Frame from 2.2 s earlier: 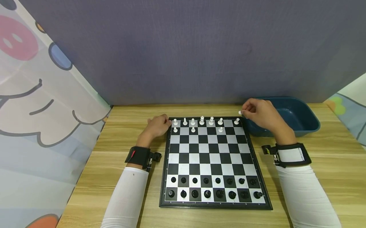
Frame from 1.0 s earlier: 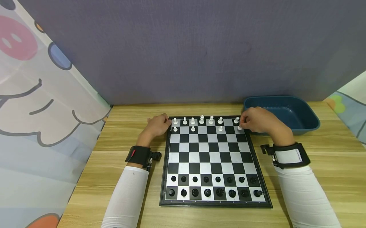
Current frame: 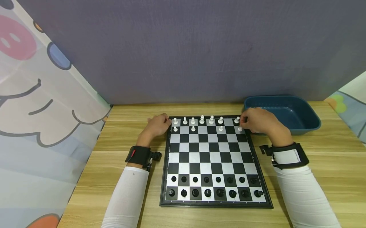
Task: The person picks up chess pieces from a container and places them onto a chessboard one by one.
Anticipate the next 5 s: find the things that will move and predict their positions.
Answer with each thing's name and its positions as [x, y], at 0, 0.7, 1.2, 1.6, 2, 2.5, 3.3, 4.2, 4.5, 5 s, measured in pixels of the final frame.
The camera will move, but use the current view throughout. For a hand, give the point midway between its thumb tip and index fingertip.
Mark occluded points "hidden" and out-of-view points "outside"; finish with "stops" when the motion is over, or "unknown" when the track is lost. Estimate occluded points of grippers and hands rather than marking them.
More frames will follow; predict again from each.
white chess knight: hidden hidden hidden hidden hidden hidden [256, 122] [256, 113] [257, 110] [256, 107]
right hand: [243, 127] [256, 112] [258, 124] [260, 125] [259, 126] [259, 125] [259, 120] [260, 113] [260, 110] [260, 106]

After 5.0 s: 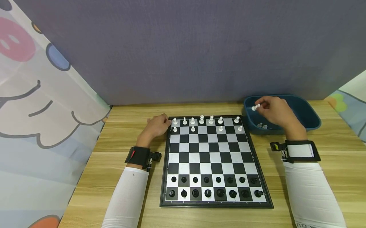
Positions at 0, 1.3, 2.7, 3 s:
white chess knight: [256, 107] [236, 112] [229, 120] [229, 120]
right hand: [259, 106] [239, 111] [231, 119] [231, 119]

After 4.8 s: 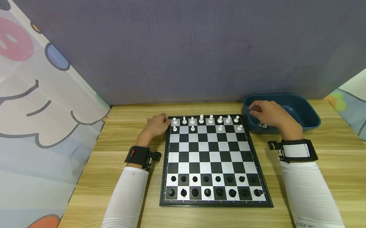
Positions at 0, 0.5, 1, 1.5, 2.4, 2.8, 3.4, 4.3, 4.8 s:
white chess pawn: hidden hidden hidden hidden [258, 122] [258, 116] [255, 110] [240, 117] [232, 123]
right hand: [252, 111] [260, 120] [264, 123] [264, 123] [263, 119] [262, 113] [261, 107] [244, 114] [234, 122]

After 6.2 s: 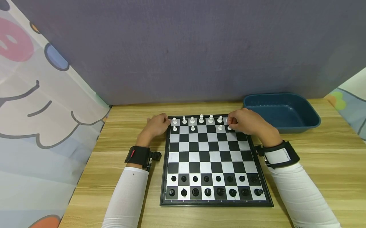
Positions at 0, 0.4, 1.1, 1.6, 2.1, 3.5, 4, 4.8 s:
right hand: [232, 127] [237, 118] [255, 115] [259, 123] [260, 122] [270, 122] [270, 122] [268, 116]

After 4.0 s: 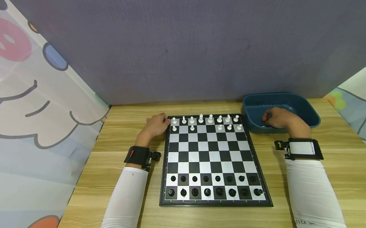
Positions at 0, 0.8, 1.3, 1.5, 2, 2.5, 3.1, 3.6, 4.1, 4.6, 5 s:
white chess pawn: hidden [262, 119] [263, 110] [263, 107] [253, 107] [246, 108] [237, 110] [224, 116] [217, 122] [214, 125] [212, 127]
right hand: [269, 122] [268, 116] [268, 107] [267, 103] [256, 105] [250, 106] [241, 108] [227, 115] [220, 121] [215, 124] [214, 126]

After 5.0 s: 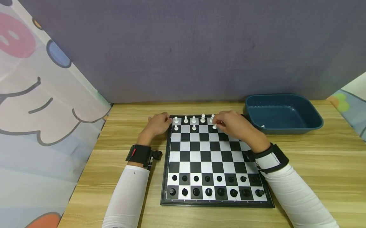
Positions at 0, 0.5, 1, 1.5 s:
right hand: [216, 126] [216, 126] [215, 126] [224, 118]

